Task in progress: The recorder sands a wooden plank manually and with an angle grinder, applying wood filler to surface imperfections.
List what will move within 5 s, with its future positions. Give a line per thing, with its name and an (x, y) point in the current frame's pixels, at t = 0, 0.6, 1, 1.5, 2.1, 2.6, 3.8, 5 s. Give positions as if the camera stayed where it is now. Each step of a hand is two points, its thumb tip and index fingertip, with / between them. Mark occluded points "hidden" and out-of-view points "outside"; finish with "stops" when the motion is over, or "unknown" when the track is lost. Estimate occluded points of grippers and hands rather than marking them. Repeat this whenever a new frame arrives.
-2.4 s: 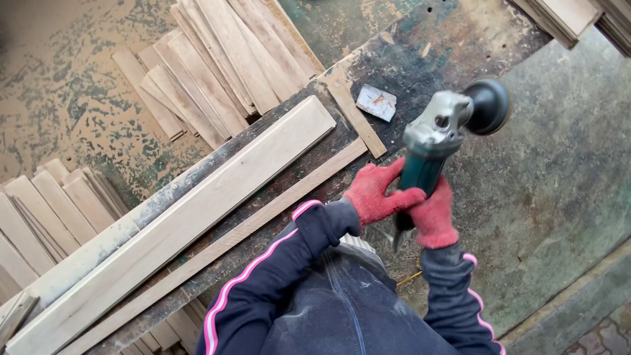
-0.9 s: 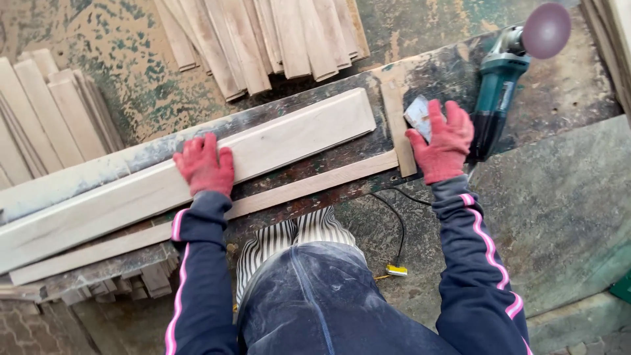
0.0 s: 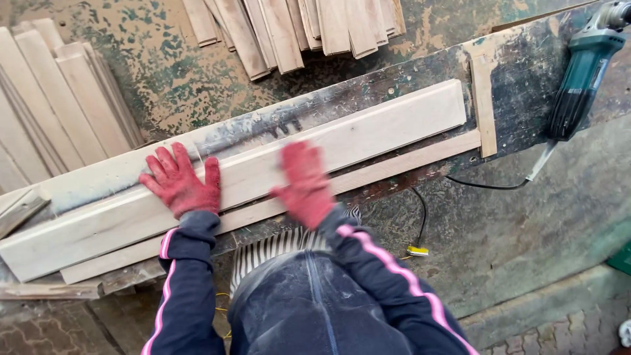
small flat grey scraper: (368, 147) (247, 170) (308, 147) (380, 121) (285, 157) (276, 165) (414, 113) (344, 146)
right hand: (266, 188)/(280, 146) (245, 215)/(252, 169) (362, 135)/(386, 101) (366, 150)/(388, 120) (286, 201)/(285, 160) (285, 195)/(276, 162) (410, 135)/(418, 112) (356, 163)/(359, 138)

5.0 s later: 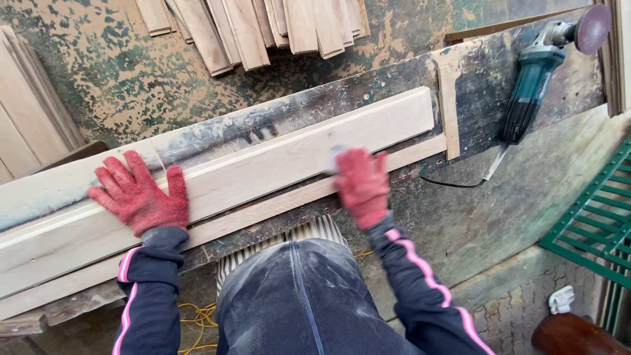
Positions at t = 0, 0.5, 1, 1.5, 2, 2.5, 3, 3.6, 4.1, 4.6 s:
small flat grey scraper: (338, 161) (399, 130) (404, 119) (396, 127) (68, 305) (20, 315) (7, 302) outside outside outside
left hand: (178, 168)/(127, 152) (177, 167)/(127, 151) (177, 167)/(126, 152) (175, 195)/(123, 194) (35, 342)/(5, 344) outside outside outside outside outside
right hand: (338, 175)/(344, 150) (380, 147)/(394, 127) (382, 140)/(391, 122) (388, 144)/(393, 124) (77, 330)/(74, 304) (31, 332)/(21, 312) (15, 313)/outside outside outside outside

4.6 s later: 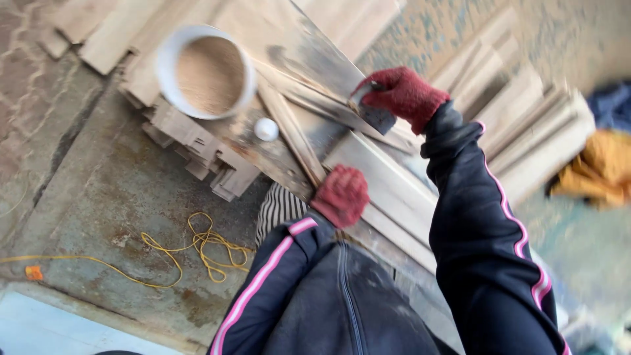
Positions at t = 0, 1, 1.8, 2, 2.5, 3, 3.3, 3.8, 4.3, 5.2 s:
small flat grey scraper: (374, 111) (418, 194) (416, 211) (416, 213) (421, 210) (421, 210) (409, 204) (414, 204) (404, 195) (408, 199)
small white glue bottle: (265, 129) (265, 129) (265, 129) (277, 126) (276, 124) (279, 124) (278, 124) (278, 124) (280, 125) (387, 199)
left hand: (365, 197)/(366, 184) (302, 134)/(252, 108) (299, 123)/(266, 106) (297, 119)/(267, 107) (297, 117)/(271, 108) (298, 118)/(273, 109) (297, 117)/(273, 107) (297, 119)/(273, 109) (298, 120)/(275, 111) (395, 207)/(384, 177)
right hand: (364, 104)/(356, 92) (422, 196)/(418, 192) (413, 202)/(420, 199) (415, 202)/(420, 202) (419, 201)/(424, 199) (421, 201)/(428, 201) (410, 196)/(420, 199) (414, 196)/(422, 199) (402, 192)/(411, 193) (408, 199)/(415, 198)

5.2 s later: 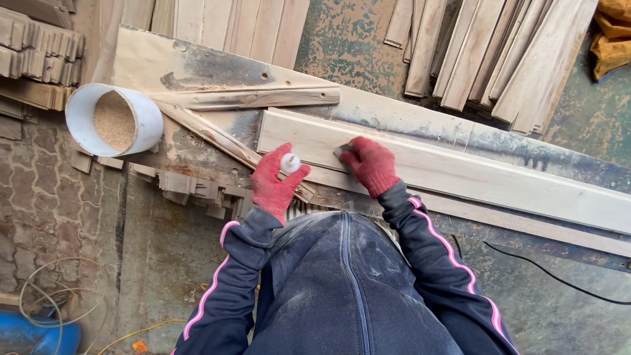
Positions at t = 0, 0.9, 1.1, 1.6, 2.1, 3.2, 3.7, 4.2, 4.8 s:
small flat grey scraper: (344, 154) (382, 160) (384, 159) (384, 159) (383, 160) (389, 162) (390, 161) (404, 150) (188, 93)
small white glue bottle: (290, 164) (324, 163) (331, 155) (334, 151) (334, 152) (335, 151) (335, 151) (202, 163) (184, 165)
left hand: (310, 168)/(288, 145) (322, 173)/(324, 150) (323, 165)/(324, 144) (319, 156)/(329, 138) (316, 157)/(328, 138) (318, 153)/(329, 138) (320, 153)/(330, 137) (225, 154)/(192, 154) (197, 153)/(169, 158)
right hand: (342, 154)/(352, 150) (380, 148)/(391, 148) (381, 147)/(392, 148) (381, 149)/(393, 148) (380, 149)/(392, 148) (386, 150)/(396, 148) (386, 151)/(396, 148) (412, 131)/(415, 131) (183, 84)/(184, 86)

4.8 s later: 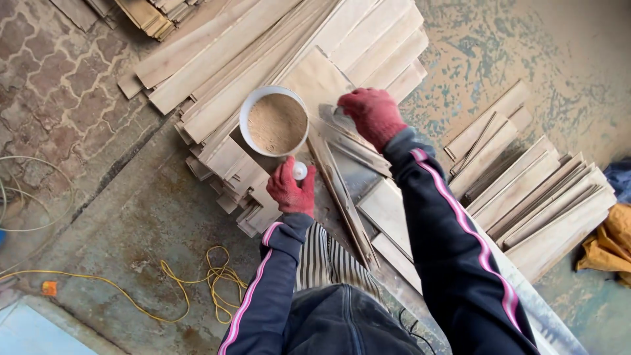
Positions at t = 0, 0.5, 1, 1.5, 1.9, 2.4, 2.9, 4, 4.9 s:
small flat grey scraper: (344, 115) (373, 142) (425, 180) (451, 253) (435, 243) (461, 262) (435, 242) (438, 242) (434, 250)
left hand: (315, 166)/(291, 158) (313, 165)/(292, 157) (317, 162)/(278, 150) (367, 221)/(349, 207) (417, 256)/(418, 231) (415, 249)/(408, 228) (414, 246)/(410, 228) stops
right hand: (347, 106)/(345, 108) (368, 136)/(364, 132) (418, 172)/(411, 164) (451, 243)/(450, 235) (445, 242)/(440, 241) (466, 262)/(467, 257) (427, 242)/(436, 239) (434, 241)/(441, 244) (430, 237)/(440, 241)

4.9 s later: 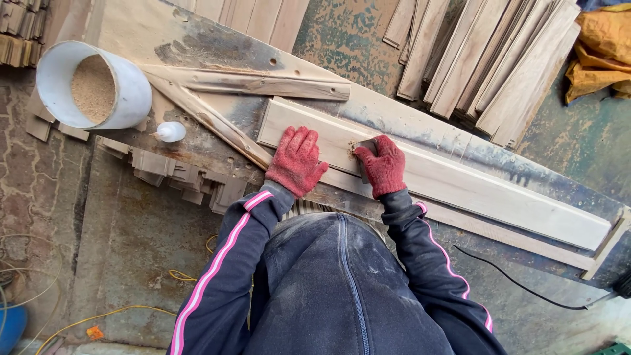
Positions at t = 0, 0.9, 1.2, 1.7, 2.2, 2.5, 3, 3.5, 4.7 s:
small flat grey scraper: (367, 158) (374, 157) (367, 162) (373, 153) (378, 166) (394, 187) (384, 169) (368, 162) (416, 129)
right hand: (356, 147)/(370, 146) (361, 143)/(379, 151) (355, 151)/(372, 154) (365, 156)/(377, 157) (366, 162)/(381, 167) (385, 173)/(399, 182) (372, 159)/(388, 161) (360, 150)/(377, 155) (405, 119)/(421, 127)

